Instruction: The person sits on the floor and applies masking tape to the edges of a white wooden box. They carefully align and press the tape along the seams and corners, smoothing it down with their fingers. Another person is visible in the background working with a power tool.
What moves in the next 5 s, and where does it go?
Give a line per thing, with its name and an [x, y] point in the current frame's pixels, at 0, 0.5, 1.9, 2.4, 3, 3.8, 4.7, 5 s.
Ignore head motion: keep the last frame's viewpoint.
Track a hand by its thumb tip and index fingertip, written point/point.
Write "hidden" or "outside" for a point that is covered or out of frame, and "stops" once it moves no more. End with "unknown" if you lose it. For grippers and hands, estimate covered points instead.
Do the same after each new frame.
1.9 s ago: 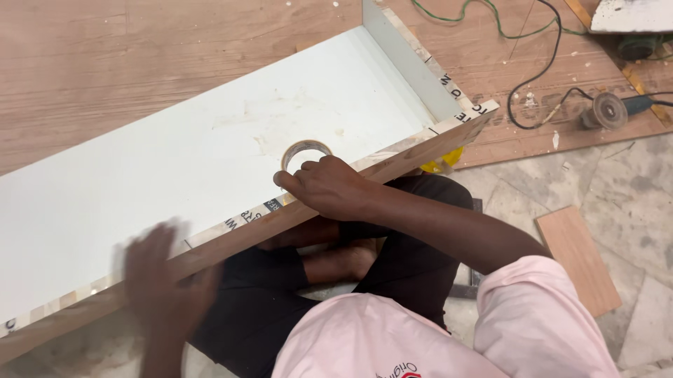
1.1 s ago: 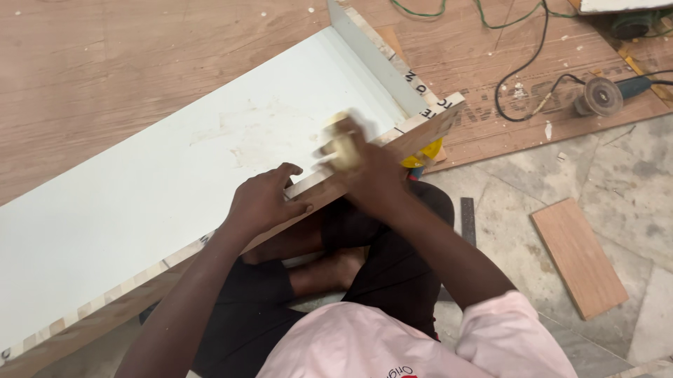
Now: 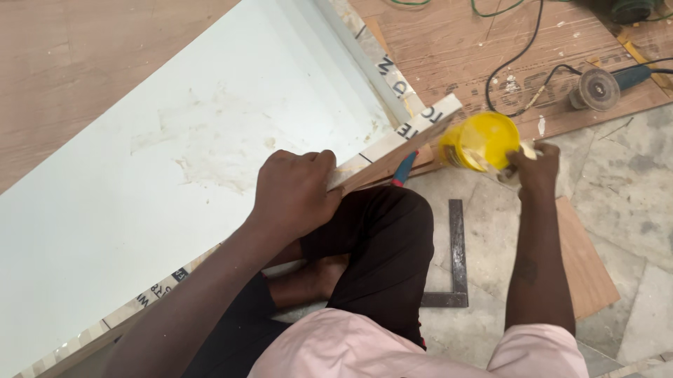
roll of masking tape: [517, 164] [515, 195] [452, 175] [454, 169] [451, 166] [461, 164] [449, 195] [454, 193]
white wooden box: [153, 184] [179, 175] [242, 163] [264, 155] [205, 202] [184, 207] [224, 193] [241, 205]
yellow plastic tub: [480, 144] [483, 170] [475, 169] stops
left hand: [338, 191]/[322, 179] [351, 213]/[341, 199] [406, 202]/[398, 188] [407, 185]/[405, 187] [345, 224]/[341, 218] [342, 219]/[333, 221] [432, 199]/[432, 176] [434, 194]/[426, 188]
right hand: [511, 154]/[534, 145] [509, 176]/[528, 177] [455, 194]/[473, 172] [459, 184]/[474, 166] [451, 178]/[461, 158] [460, 186]/[463, 165] [456, 192]/[456, 181] [453, 203]/[462, 189]

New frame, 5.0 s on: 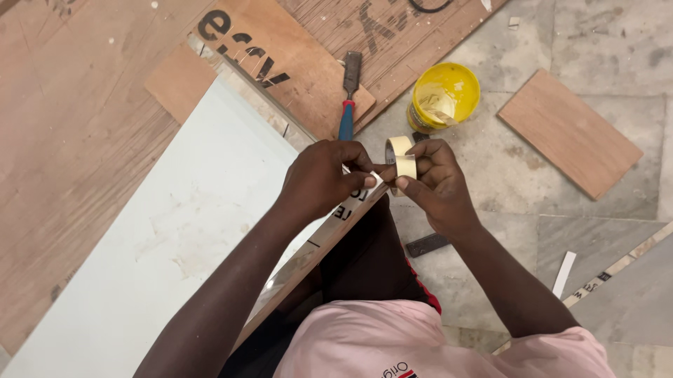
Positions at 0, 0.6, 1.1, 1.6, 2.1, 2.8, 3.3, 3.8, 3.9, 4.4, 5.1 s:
roll of masking tape: [401, 165] [413, 157] [248, 213] [248, 229] [290, 195] [301, 173] [292, 180] [288, 185] [288, 182] [332, 149] [223, 261]
white wooden box: [168, 273] [153, 272] [140, 277] [152, 261] [164, 246] [177, 244] [159, 256] [158, 262] [154, 261] [145, 277] [169, 249]
left hand: [372, 183]/[363, 175] [381, 178]/[361, 163] [245, 278]/[233, 275] [197, 323]/[191, 324] [294, 240]/[285, 238] [162, 344]/[158, 346] [209, 310]/[201, 314] [275, 252]/[266, 256] [286, 241]/[277, 246] [332, 196]/[322, 196] [198, 324]/[183, 316]
right hand: [401, 180]/[410, 155] [404, 169]/[421, 151] [271, 244]/[256, 230] [259, 252]/[250, 219] [299, 210]/[293, 197] [309, 188]/[310, 164] [297, 194]/[300, 169] [287, 197]/[303, 170] [289, 196]/[305, 168] [335, 163]/[364, 138] [238, 286]/[230, 258]

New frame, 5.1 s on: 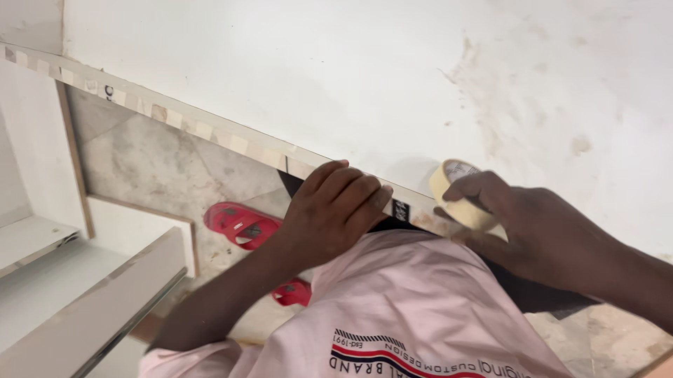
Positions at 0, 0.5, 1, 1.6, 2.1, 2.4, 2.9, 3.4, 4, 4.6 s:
roll of masking tape: [463, 194] [427, 190] [445, 190] [450, 188] [481, 203] [528, 293] [328, 296] [333, 266] [343, 263] [347, 251]
white wooden box: [389, 84] [353, 80] [353, 78] [353, 89] [377, 94] [354, 91] [360, 93] stops
left hand: [378, 212]/[384, 191] [348, 206]/[344, 205] [346, 203]/[346, 193] [350, 209]/[349, 193] [365, 224]/[365, 205] [376, 294]/[353, 245] [333, 328]/[326, 315] [333, 271]/[327, 213] [341, 243]/[353, 232] [340, 237]/[354, 225]
right hand: [452, 237]/[462, 196] [433, 239]/[423, 201] [443, 254]/[422, 219] [440, 255]/[432, 215] [468, 260]/[481, 218] [553, 363]/[577, 329] [331, 307]/[341, 293] [373, 187]/[384, 191] [391, 132]/[402, 140] [396, 126]/[403, 134]

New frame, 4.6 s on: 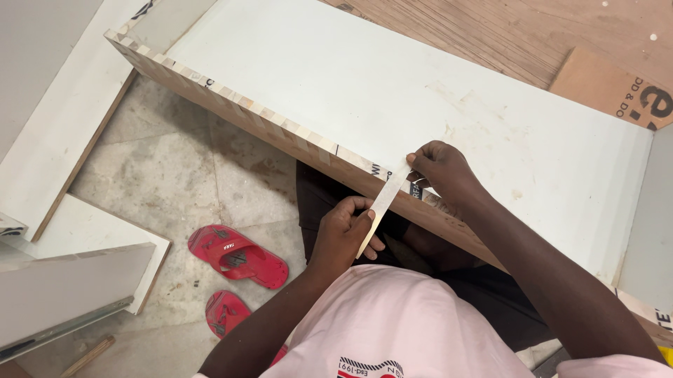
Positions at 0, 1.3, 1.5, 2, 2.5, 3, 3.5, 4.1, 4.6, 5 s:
roll of masking tape: [367, 231] [375, 231] [377, 227] [383, 228] [344, 217] [345, 217] [350, 205] [349, 203] [351, 199] [353, 199]
left hand: [372, 211]/[377, 210] [381, 203]/[379, 207] [384, 200]/[384, 202] [390, 210]/[386, 207] [348, 207]/[346, 199] [351, 213]/[345, 199] [359, 204]/[343, 179] [356, 195]/[362, 187] [359, 185]/[363, 181] [360, 186]/[363, 185]
right hand: [408, 155]/[409, 164] [387, 190]/[393, 174] [382, 192]/[397, 177] [381, 190]/[398, 181] [393, 198]/[407, 160] [382, 200]/[389, 167] [357, 186]/[363, 183] [389, 138]/[393, 144] [390, 136]/[395, 144] [388, 144]/[394, 151]

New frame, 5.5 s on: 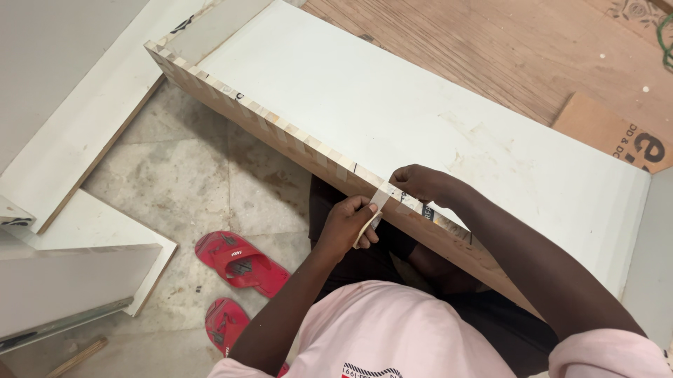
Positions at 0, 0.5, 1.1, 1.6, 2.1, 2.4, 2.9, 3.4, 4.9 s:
roll of masking tape: [367, 225] [368, 224] [370, 223] [371, 222] [370, 230] [356, 213] [364, 199] [355, 203] [358, 207]
left hand: [375, 204]/[378, 212] [376, 202]/[380, 210] [375, 196]/[378, 206] [376, 201]/[375, 205] [373, 229]/[373, 223] [361, 214]/[360, 196] [371, 205]/[348, 168] [364, 198]/[362, 184] [363, 192]/[366, 198]
right hand: [391, 187]/[395, 191] [388, 175]/[399, 190] [380, 190]/[394, 181] [380, 198]/[393, 185] [380, 199]/[390, 180] [366, 209]/[370, 190] [368, 174]/[373, 173] [391, 144]/[397, 149] [375, 174]/[387, 182]

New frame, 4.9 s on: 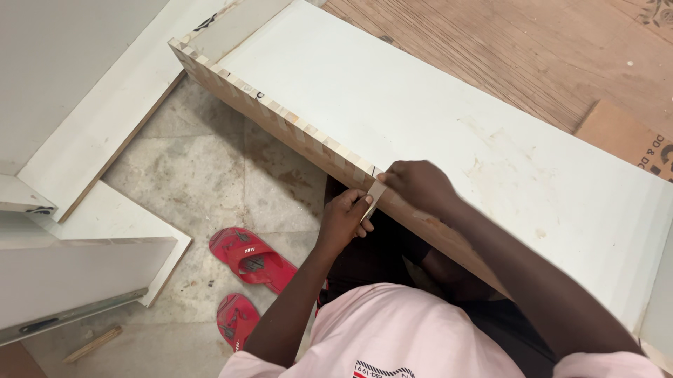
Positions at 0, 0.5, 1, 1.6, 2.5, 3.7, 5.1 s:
roll of masking tape: [366, 210] [364, 201] [364, 217] [427, 251] outside outside [475, 278]
white wooden box: [433, 152] [433, 152] [433, 152] [433, 152] [442, 151] [459, 153] [451, 148]
left hand: [370, 195]/[374, 201] [371, 191]/[373, 196] [368, 212]/[367, 212] [431, 244]/[435, 224] [446, 239]/[452, 216] [458, 252]/[462, 229] [504, 265]/[492, 250]
right hand: [383, 177]/[395, 185] [370, 186]/[389, 179] [369, 188]/[385, 178] [425, 278]/[439, 257] outside outside [458, 295]/[467, 279]

